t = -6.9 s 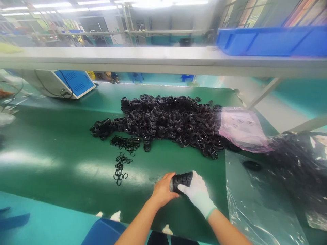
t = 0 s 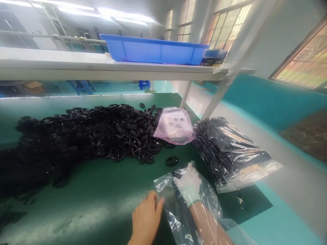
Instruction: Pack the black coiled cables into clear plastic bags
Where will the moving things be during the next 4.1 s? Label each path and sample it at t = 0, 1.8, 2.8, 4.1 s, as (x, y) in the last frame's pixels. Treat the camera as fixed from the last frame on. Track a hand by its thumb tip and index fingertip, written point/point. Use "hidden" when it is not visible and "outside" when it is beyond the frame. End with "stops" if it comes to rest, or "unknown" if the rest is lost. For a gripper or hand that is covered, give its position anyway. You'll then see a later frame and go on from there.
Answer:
bundle of black coiled cables: (181, 175) hidden (187, 178) (187, 178)
clear plastic bag: (194, 211) (198, 217) (199, 215) (196, 207)
left hand: (167, 205)/(168, 201) (172, 199)/(174, 181) (165, 192)/(170, 178) (171, 165)/(175, 161)

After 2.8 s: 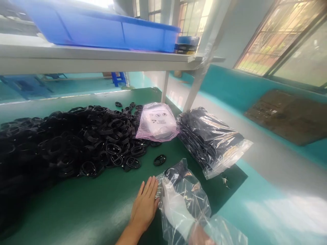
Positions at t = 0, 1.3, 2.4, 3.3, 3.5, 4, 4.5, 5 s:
bundle of black coiled cables: (160, 161) (161, 159) (142, 182) outside outside (89, 243) (89, 244) (92, 242)
clear plastic bag: (193, 211) (189, 203) (174, 202) stops
left hand: (157, 197)/(159, 181) (159, 167)/(163, 161) (143, 190)/(143, 187) outside outside outside outside outside
right hand: (170, 203)/(170, 193) (170, 199)/(168, 183) (167, 222)/(163, 209) outside outside outside/(75, 244) outside/(84, 233) outside/(85, 236)

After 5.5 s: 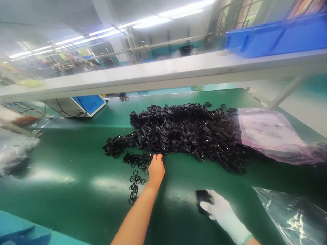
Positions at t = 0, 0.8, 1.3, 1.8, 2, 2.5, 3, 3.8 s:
bundle of black coiled cables: (203, 201) (204, 201) (201, 199) (200, 200) (201, 201) (198, 200) stops
black coiled cable: (160, 159) (184, 195) (191, 197) hidden hidden hidden hidden hidden
black coiled cable: hidden (169, 166) (169, 166) (169, 166) (172, 168) (190, 198) hidden hidden
black coiled cable: hidden (157, 154) (157, 154) (157, 154) (157, 154) (157, 154) (156, 154) (176, 194)
left hand: (163, 164)/(165, 161) (179, 203)/(184, 189) (198, 205)/(194, 195) (178, 184)/(179, 175) (169, 174)/(172, 171) (196, 205)/(189, 201) (154, 159)/(159, 155) (178, 211)/(178, 186)
right hand: (204, 204)/(204, 193) (204, 203)/(203, 192) (204, 203)/(203, 191) (199, 200)/(204, 197) (200, 199)/(204, 197) (197, 199)/(203, 197) (194, 200)/(203, 200) (194, 201)/(203, 195)

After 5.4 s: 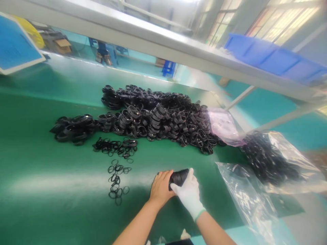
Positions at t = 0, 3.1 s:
bundle of black coiled cables: (178, 180) (234, 171)
clear plastic bag: (248, 197) (260, 195)
left hand: (175, 192)/(173, 171) (252, 189)/(248, 184)
right hand: (175, 184)/(193, 170) (233, 175)/(242, 164)

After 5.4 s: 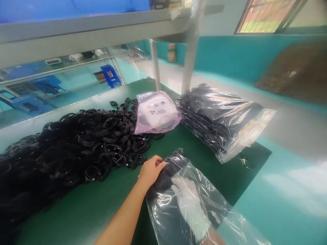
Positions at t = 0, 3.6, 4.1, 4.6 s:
bundle of black coiled cables: (162, 179) (159, 182) (154, 183) hidden
clear plastic bag: (192, 204) (199, 194) (184, 179) (184, 179)
left hand: (165, 163)/(164, 163) (163, 192)/(157, 188) (118, 220)/(120, 217) (104, 185)/(110, 184)
right hand: (175, 184)/(172, 180) (200, 196)/(200, 182) unknown

